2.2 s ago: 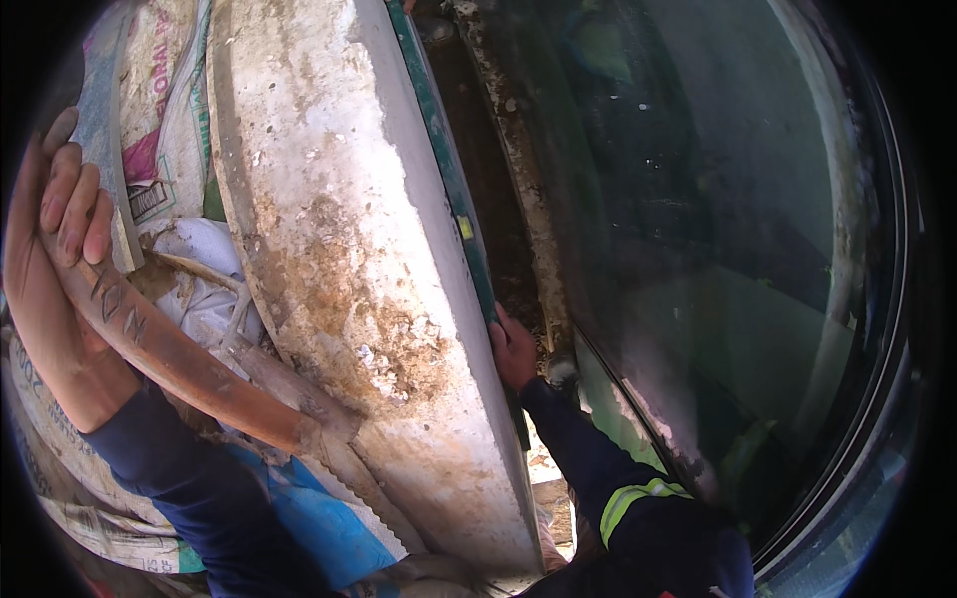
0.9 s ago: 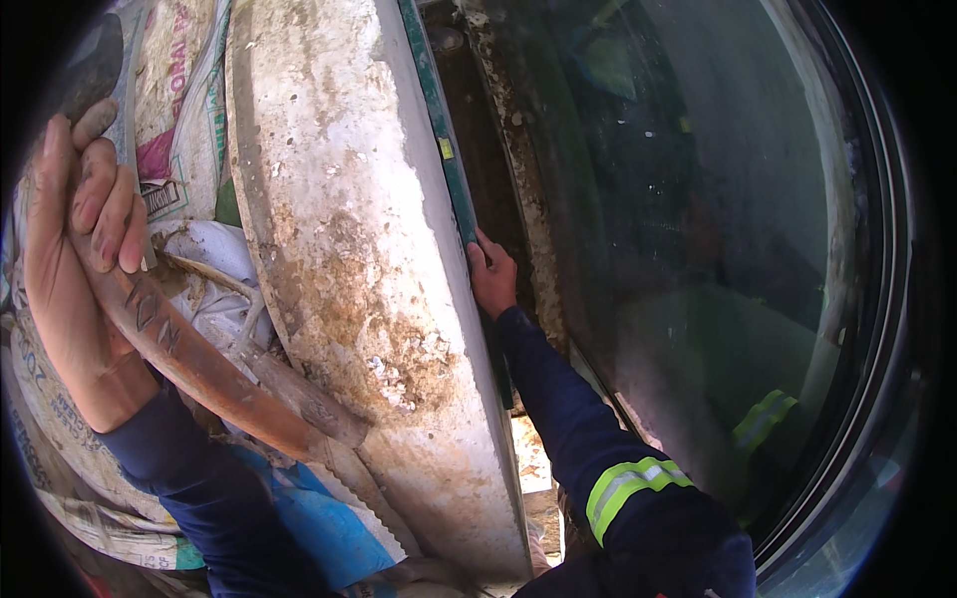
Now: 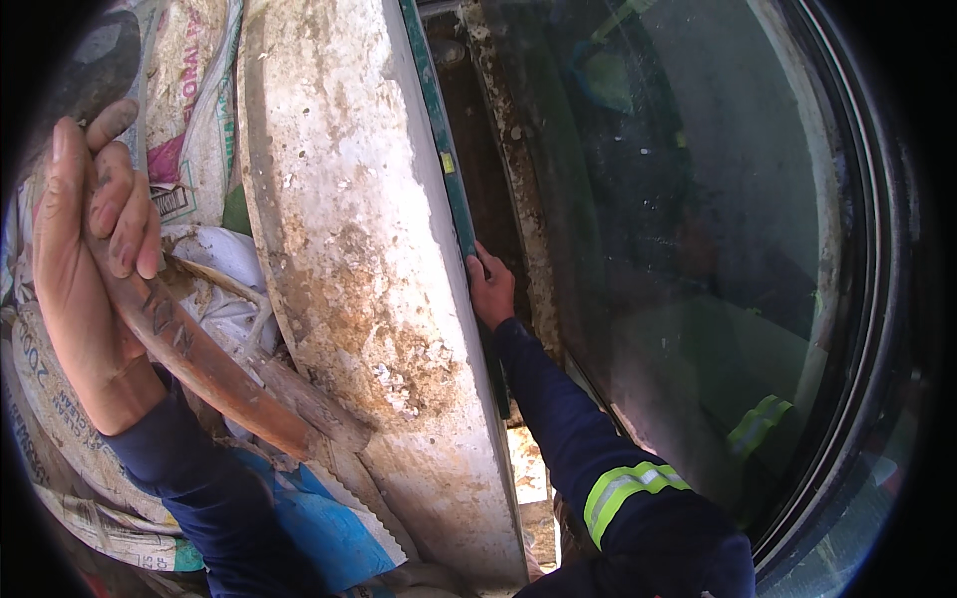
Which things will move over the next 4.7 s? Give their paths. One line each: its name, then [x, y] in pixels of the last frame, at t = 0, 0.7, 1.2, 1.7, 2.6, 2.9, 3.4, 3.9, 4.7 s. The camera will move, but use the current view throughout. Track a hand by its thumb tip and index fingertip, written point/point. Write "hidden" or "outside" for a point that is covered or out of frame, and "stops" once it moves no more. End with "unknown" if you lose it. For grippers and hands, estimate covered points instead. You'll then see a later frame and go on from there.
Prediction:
rubber mallet with wooden handle: [138, 299] [129, 275] [114, 295] [48, 349] [233, 275] [594, 132] [442, 64] [454, 30] outside
green spirit level: [447, 163] [448, 164] [489, 171] [500, 233] [302, 153] stops
right hand: [471, 260]/[476, 243] [468, 258]/[475, 243] [497, 294]/[510, 278] [551, 474]/[538, 452] [337, 494]/[341, 332] [546, 204]/[572, 219] [441, 79]/[457, 89] [449, 34]/[458, 51] outside

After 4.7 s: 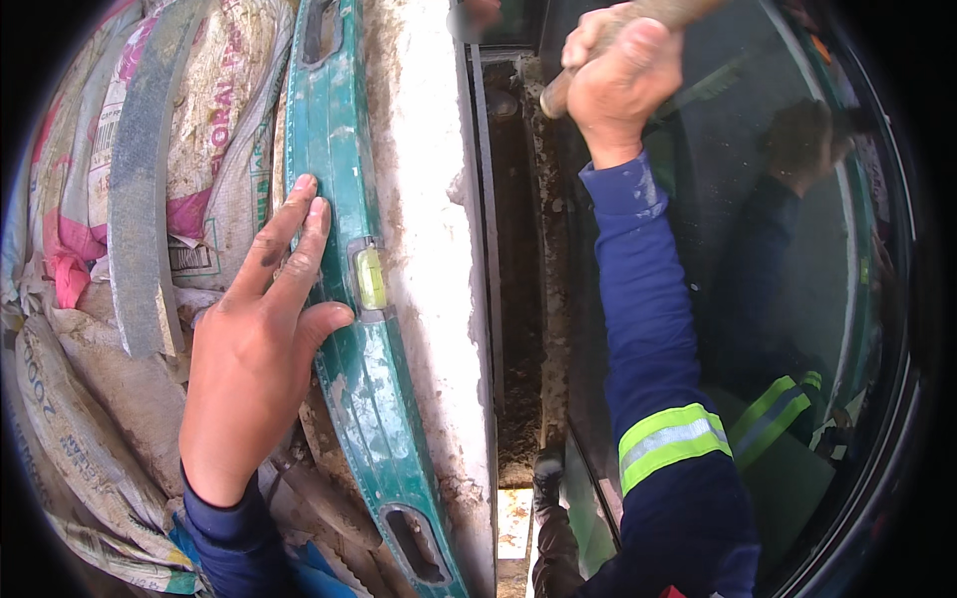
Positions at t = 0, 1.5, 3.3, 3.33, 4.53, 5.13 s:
rubber mallet with wooden handle: [665, 12] [560, 98] [621, 168] [618, 183] [257, 462] [252, 416]
left hand: [327, 312]/[328, 208] [334, 308]/[328, 204] [359, 292]/[343, 204] [360, 291]/[339, 202] [73, 197]/[178, 109] [120, 179]/[167, 143]
right hand: [630, 25]/[596, 35] [544, 109]/[550, 129] [584, 241]/[582, 266] [579, 273]/[580, 293] [291, 567]/[328, 500] outside/[483, 593]

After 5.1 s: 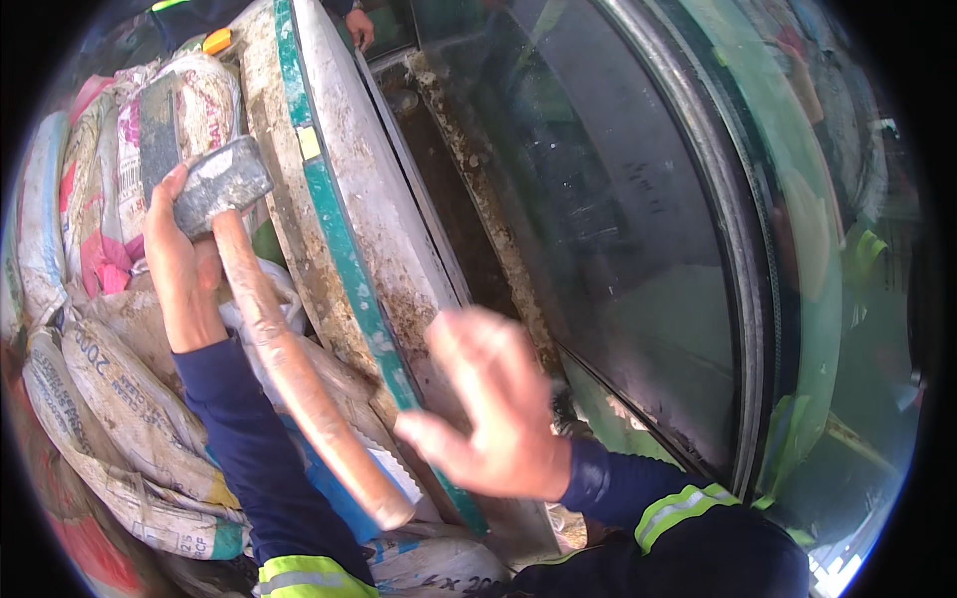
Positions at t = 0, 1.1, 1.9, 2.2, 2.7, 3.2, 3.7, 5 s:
rubber mallet with wooden handle: [266, 321] [327, 294] [327, 285] [323, 293] [325, 289] [321, 287] stops
green spirit level: [311, 149] [414, 154] [405, 181] [402, 181] [406, 179] [407, 181] [409, 184] [400, 171]
left hand: [172, 177]/[191, 161] [263, 174]/[260, 173] [266, 167]/[258, 170] [259, 168]/[254, 171] [270, 165]/[263, 167] [269, 166]/[262, 167] [266, 166]/[262, 169] [259, 170]/[259, 170]
right hand: [391, 424]/[417, 309] [452, 266]/[458, 250] [445, 276]/[453, 267] [443, 273]/[450, 264] [447, 272]/[455, 268] [448, 271]/[456, 270] [449, 275]/[457, 276] [439, 258]/[453, 263]

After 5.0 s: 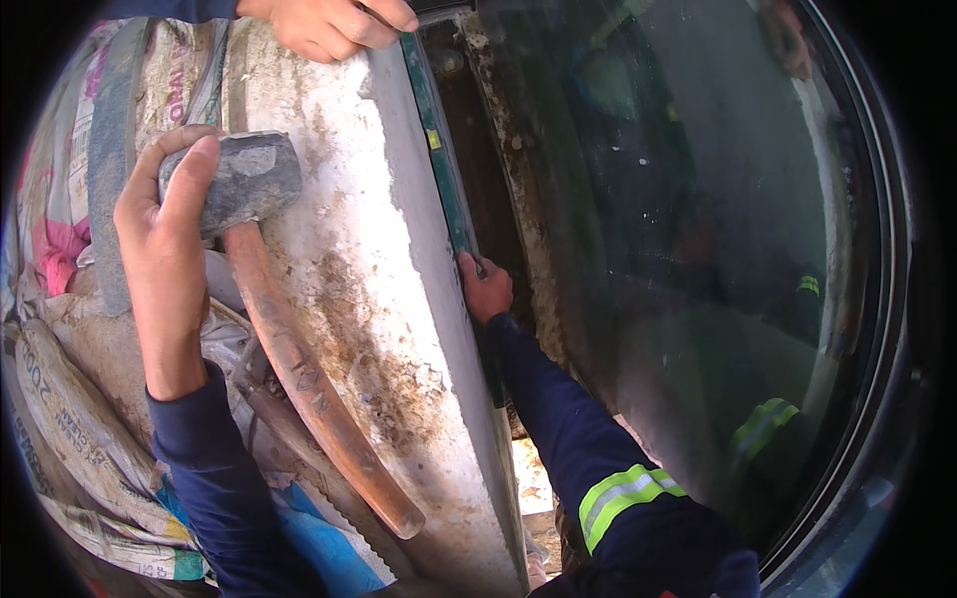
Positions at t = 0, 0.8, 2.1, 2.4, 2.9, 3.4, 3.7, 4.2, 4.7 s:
rubber mallet with wooden handle: [281, 332] [283, 327] [284, 321] [306, 333] [230, 395] [164, 416] [221, 445] [380, 459] [596, 118]
green spirit level: [434, 141] [438, 140] [451, 145] [463, 157] [526, 230] [353, 173] [279, 174] [218, 215] [218, 215]
left hand: [202, 141]/[213, 137] [210, 139]/[215, 135] [238, 139]/[231, 137] [242, 132]/[235, 133] [89, 161]/[112, 143] [32, 205]/[60, 158] [75, 173]/[107, 147] [176, 190]/[190, 149] [348, 221]/[322, 134]
right hand: [463, 257]/[478, 261] [466, 257]/[477, 258] [478, 257]/[487, 250] [507, 332]/[514, 305] [576, 506]/[570, 458] [479, 475]/[462, 426] [402, 467]/[425, 425] [451, 511]/[430, 453] [566, 265]/[576, 242]

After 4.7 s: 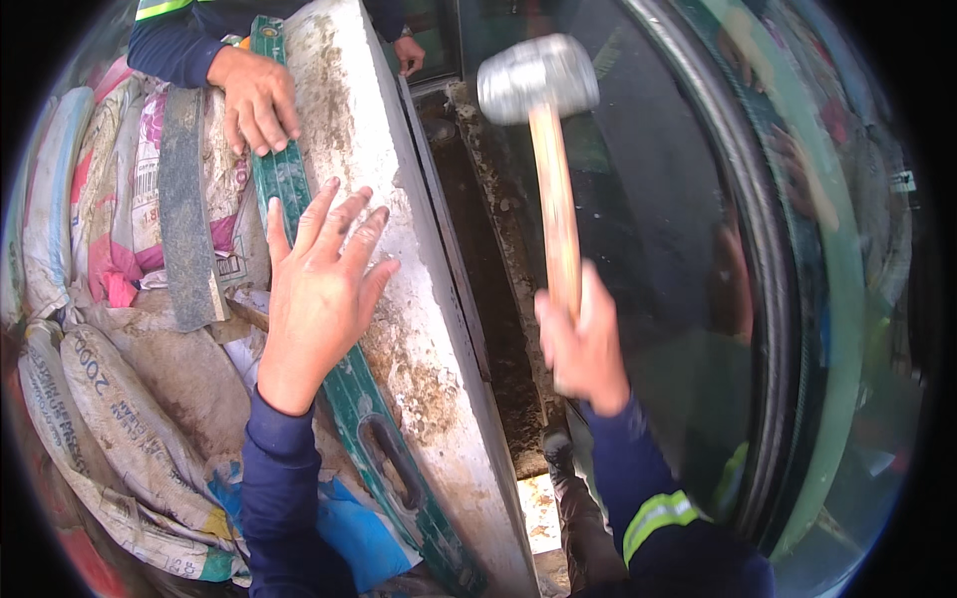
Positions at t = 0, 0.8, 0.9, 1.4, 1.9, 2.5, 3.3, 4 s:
rubber mallet with wooden handle: [555, 194] [437, 108] [438, 106] [455, 47] [462, 28] [481, 18] [444, 103] [482, 60]
left hand: [396, 271]/[380, 213] [415, 320]/[383, 250] [413, 320]/[382, 250] unknown
right hand: [540, 297]/[547, 282] [439, 123]/[448, 137] [439, 126]/[448, 142] [448, 72]/[452, 88] [451, 60]/[456, 72] [460, 52]/[466, 63] [457, 106]/[470, 111] [469, 102]/[484, 109]

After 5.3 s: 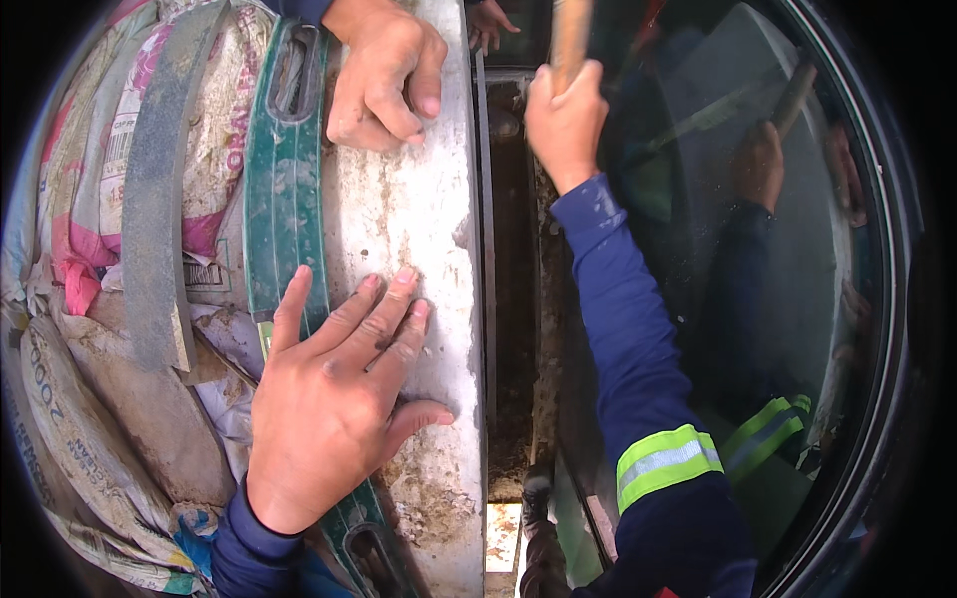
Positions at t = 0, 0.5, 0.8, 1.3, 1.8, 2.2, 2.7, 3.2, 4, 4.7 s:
rubber mallet with wooden handle: [571, 22] [531, 35] [523, 110] [608, 311] [482, 480] outside outside [547, 585] [474, 592] outside
green spirit level: [287, 332] [287, 332] [287, 332] [287, 332] [287, 332] [287, 332] [371, 279] [347, 274] [363, 277] [369, 270]
left hand: [434, 421]/[411, 317] [433, 411]/[410, 313] [436, 415]/[416, 313] [431, 399]/[410, 301] [170, 155]/[167, 101] [201, 158]/[225, 121] [382, 315]/[305, 228] [364, 334]/[323, 315] [375, 338]/[328, 280] [375, 325]/[336, 274]
right hand: [538, 71]/[563, 76] [521, 107]/[539, 107] [528, 164]/[544, 155] [563, 398]/[576, 404] outside outside outside/[554, 596] outside outside outside

